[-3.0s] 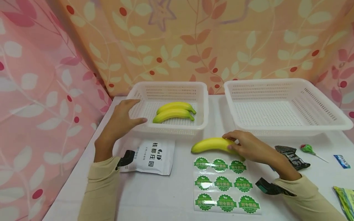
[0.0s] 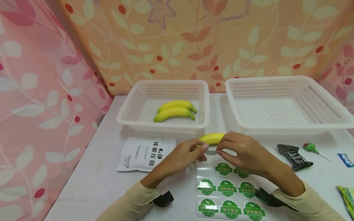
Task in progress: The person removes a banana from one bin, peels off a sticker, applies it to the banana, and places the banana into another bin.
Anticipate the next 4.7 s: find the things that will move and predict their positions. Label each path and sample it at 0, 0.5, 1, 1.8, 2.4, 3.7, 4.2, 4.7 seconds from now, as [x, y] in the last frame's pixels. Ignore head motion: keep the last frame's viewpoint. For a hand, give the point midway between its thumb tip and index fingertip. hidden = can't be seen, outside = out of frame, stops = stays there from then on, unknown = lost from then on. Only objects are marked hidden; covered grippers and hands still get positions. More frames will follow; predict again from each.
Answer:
yellow banana: [218, 139] [218, 139] [220, 138] [219, 146] [219, 145] [255, 147] [282, 135] [277, 121]
round green sticker: [211, 151] [214, 150] [221, 146] [218, 147] [218, 146] [258, 145] [285, 134] [280, 121]
left hand: [208, 147] [211, 145] [217, 143] [219, 146] [217, 145] [225, 141] [242, 126] [242, 117]
right hand: [218, 155] [219, 148] [227, 146] [224, 145] [218, 149] [260, 149] [290, 135] [284, 123]

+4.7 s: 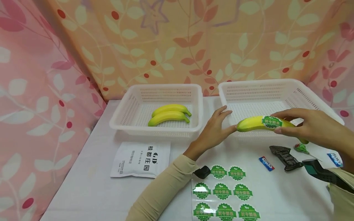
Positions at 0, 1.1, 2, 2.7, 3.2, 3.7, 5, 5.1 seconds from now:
yellow banana: [268, 123] [258, 118] [252, 123] stops
round green sticker: [272, 122] [256, 115] [256, 121] stops
left hand: [235, 119] [236, 119] [235, 120] [215, 133] [146, 114] [119, 117] stops
right hand: [275, 124] [262, 117] [255, 117] [243, 130] [243, 130] [243, 130] [172, 108] [172, 109]

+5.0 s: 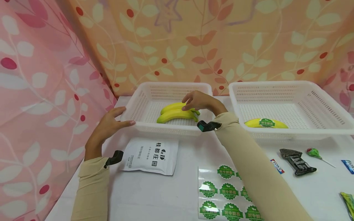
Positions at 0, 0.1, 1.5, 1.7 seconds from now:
yellow banana: [177, 115] [177, 115] [177, 107] [180, 104]
right hand: [182, 107] [181, 108] [184, 110] [189, 107]

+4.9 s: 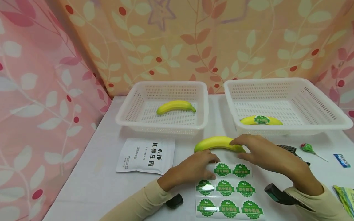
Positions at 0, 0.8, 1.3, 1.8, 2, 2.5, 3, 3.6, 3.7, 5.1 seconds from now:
round green sticker: [222, 170] [222, 166] [222, 160] [221, 149] [219, 150] [220, 152] [224, 148] [222, 148] stops
left hand: [218, 172] [220, 165] [218, 167] [218, 150] [215, 148] [216, 149] [219, 148] [222, 148] [222, 148] [218, 149]
right hand: [233, 154] [222, 172] [227, 163] [227, 153] [223, 156] [224, 149] [228, 149] [226, 146] [226, 146] [220, 149]

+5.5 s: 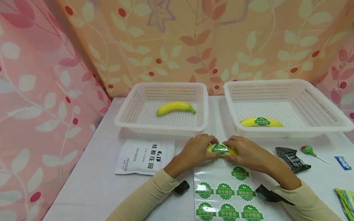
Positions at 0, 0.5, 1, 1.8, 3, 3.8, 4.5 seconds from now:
yellow banana: [222, 149] [252, 148] [275, 140] [270, 99] hidden [258, 115] [258, 115]
round green sticker: [220, 149] [256, 146] [277, 138] [273, 97] hidden hidden [259, 113]
left hand: [219, 149] [223, 142] [241, 124] [240, 120] [240, 121] [239, 121] [207, 138]
right hand: [224, 153] [257, 150] [280, 140] [278, 102] unknown

